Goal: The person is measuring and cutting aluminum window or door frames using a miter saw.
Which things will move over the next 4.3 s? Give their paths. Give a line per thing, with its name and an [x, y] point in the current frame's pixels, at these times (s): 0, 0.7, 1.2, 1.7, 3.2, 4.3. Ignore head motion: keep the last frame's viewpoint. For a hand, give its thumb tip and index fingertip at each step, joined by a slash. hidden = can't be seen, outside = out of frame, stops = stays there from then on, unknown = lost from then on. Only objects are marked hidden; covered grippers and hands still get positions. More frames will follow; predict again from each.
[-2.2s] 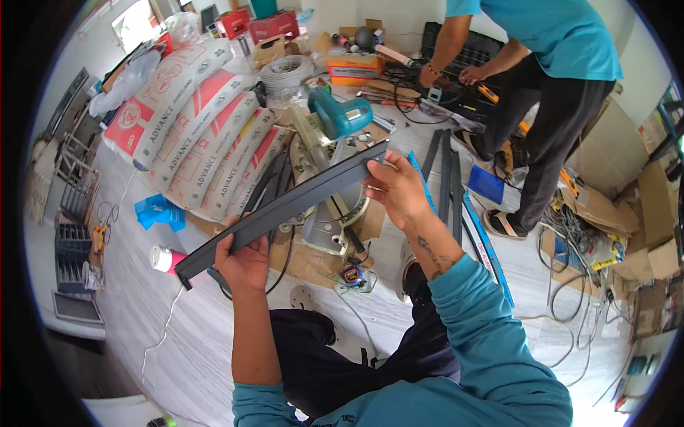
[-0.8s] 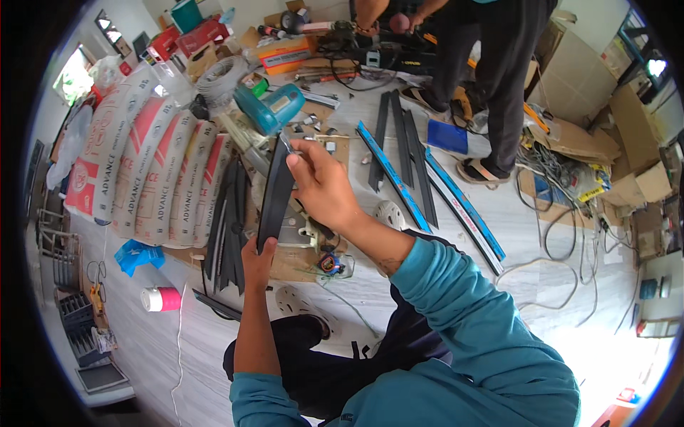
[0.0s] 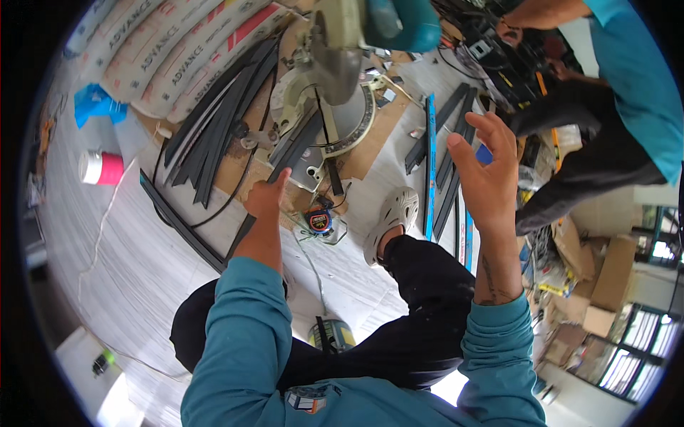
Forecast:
teal and beige miter saw: [347, 43] [349, 41] [343, 82] stops
left hand: [290, 173]/[268, 192] [294, 160]/[266, 156] stops
right hand: [455, 140]/[471, 118] outside [403, 79]/[387, 105] [403, 106]/[387, 122] [405, 115]/[390, 126] [409, 100]/[394, 115]

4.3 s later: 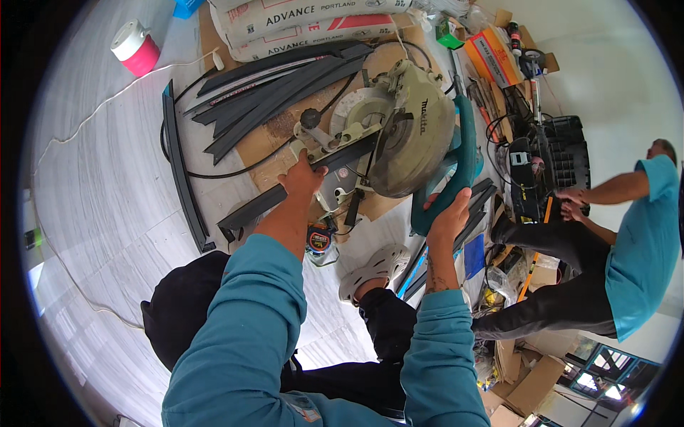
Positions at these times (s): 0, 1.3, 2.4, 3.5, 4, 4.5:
dark aluminum frame profile with narrow blue film: [305, 177] [304, 179] [289, 183] [330, 238] [435, 370] [464, 346]
teal and beige miter saw: [415, 133] [410, 132] [401, 134] [453, 116] stops
left hand: [325, 170]/[303, 151] [325, 171]/[306, 153] [307, 179]/[286, 168] [268, 279]/[288, 252] [346, 270]/[325, 262] [353, 343]/[344, 260]
right hand: [471, 190]/[446, 191] [457, 199]/[435, 197] [436, 205]/[417, 199] [529, 173]/[544, 160] outside [577, 372]/[589, 343]

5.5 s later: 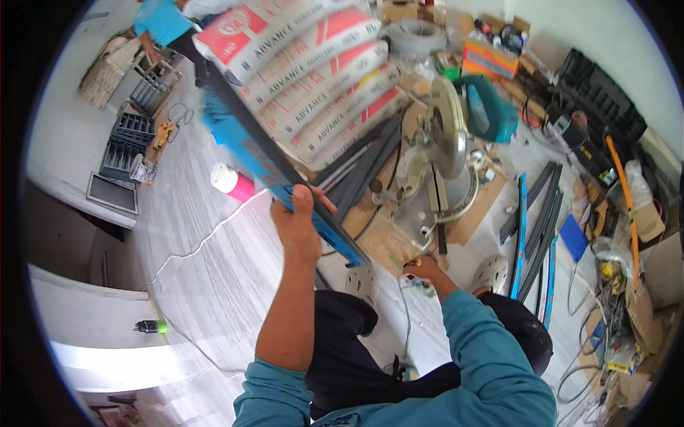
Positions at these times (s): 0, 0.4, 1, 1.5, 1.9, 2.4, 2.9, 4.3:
dark aluminum frame profile with narrow blue film: [276, 171] [366, 192] [391, 204] [288, 230] [295, 229] [302, 235] [299, 233] [295, 233]
orange and blue tape measure: [414, 271] [497, 199] [502, 263] [480, 307] [473, 299] [475, 307] stops
left hand: [299, 189]/[319, 190] [362, 211]/[379, 222] [382, 217]/[399, 233] [230, 210]/[271, 200] [207, 211]/[239, 211] [203, 212]/[239, 219] stops
right hand: [414, 273]/[414, 259] [562, 148]/[458, 112] [578, 190]/[464, 129] [477, 297]/[461, 278] [472, 298]/[453, 285] [471, 305]/[453, 293] stops

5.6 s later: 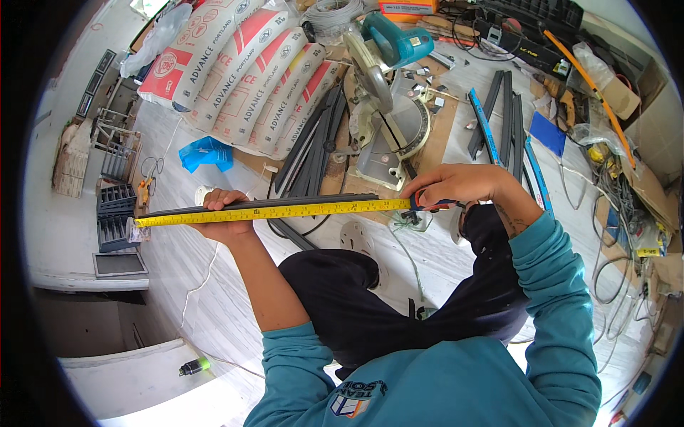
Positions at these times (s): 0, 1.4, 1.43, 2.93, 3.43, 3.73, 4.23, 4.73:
dark aluminum frame profile with narrow blue film: [256, 204] [215, 193] [215, 194] [214, 191] [215, 189] [217, 189] [283, 160] [311, 163]
orange and blue tape measure: [425, 200] [416, 186] [415, 184] [420, 247] stops
left hand: [184, 217]/[205, 209] [192, 195]/[216, 182] [196, 190]/[219, 179] [203, 177]/[216, 178] [207, 177]/[218, 176] [207, 179]/[220, 175] [239, 169]/[257, 166] [255, 146]/[270, 147]
right hand: [420, 200]/[406, 201] [439, 157]/[420, 141] [437, 155]/[419, 139] [416, 251]/[418, 244] [423, 244]/[429, 228] [423, 231]/[429, 218] [432, 149]/[424, 139] [426, 221]/[423, 203]

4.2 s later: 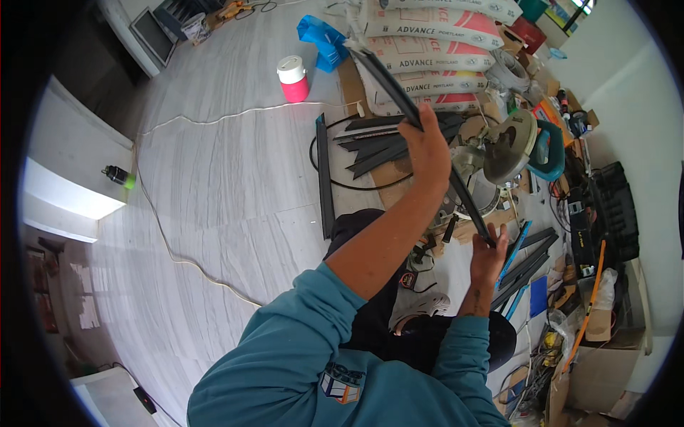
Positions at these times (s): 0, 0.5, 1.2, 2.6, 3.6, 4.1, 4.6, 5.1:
dark aluminum frame profile with narrow blue film: [427, 133] [452, 163] [608, 223] [598, 238] [611, 237] [607, 224] [636, 252] [476, 160]
dark aluminum frame profile with wide blue printed film: hidden hidden hidden [392, 139] [373, 122] [357, 9] [383, 31] [347, 56]
left hand: [420, 106]/[420, 118] [452, 113]/[442, 120] [400, 165]/[393, 163] [366, 161]/[362, 162] [294, 149]/[296, 176] [320, 120]/[340, 133] [370, 97]/[392, 115] [347, 98]/[373, 106]
right hand: [505, 238]/[500, 225] [465, 277]/[467, 262] [537, 271]/[552, 265] [547, 268]/[555, 269] [551, 264]/[560, 261] [544, 266]/[558, 266] [531, 266]/[552, 259] [477, 253]/[495, 237]

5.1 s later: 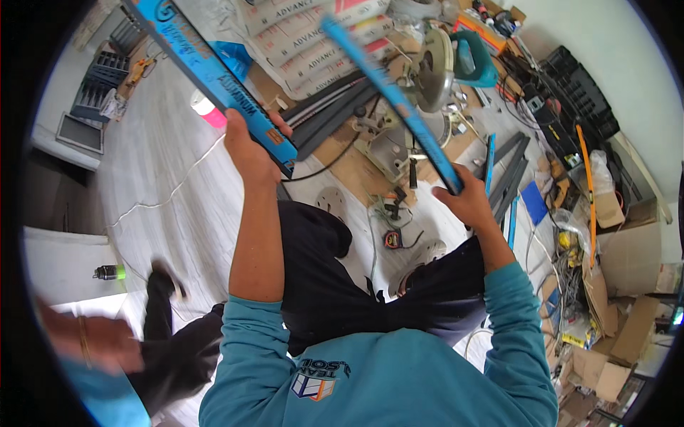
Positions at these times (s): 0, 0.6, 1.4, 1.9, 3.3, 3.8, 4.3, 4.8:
dark aluminum frame profile with narrow blue film: [395, 101] [318, 197] [344, 211] [330, 217] [340, 208] [370, 201] [359, 198] [364, 197]
dark aluminum frame profile with wide blue printed film: [212, 77] [211, 105] [231, 75] [239, 66] [228, 79] [283, 64] [249, 75] [246, 80]
left hand: [226, 113]/[259, 105] [213, 124]/[244, 110] [239, 106]/[266, 103] [243, 99]/[260, 95] [242, 106]/[262, 106] [297, 84]/[300, 86] [263, 93]/[271, 89] [253, 105]/[270, 107]
right hand: [436, 192]/[450, 169] [366, 234]/[373, 219] [380, 240]/[382, 231] [351, 232]/[351, 224] [370, 232]/[371, 228] [386, 230]/[388, 227] [379, 231]/[381, 225] [389, 233]/[390, 231]

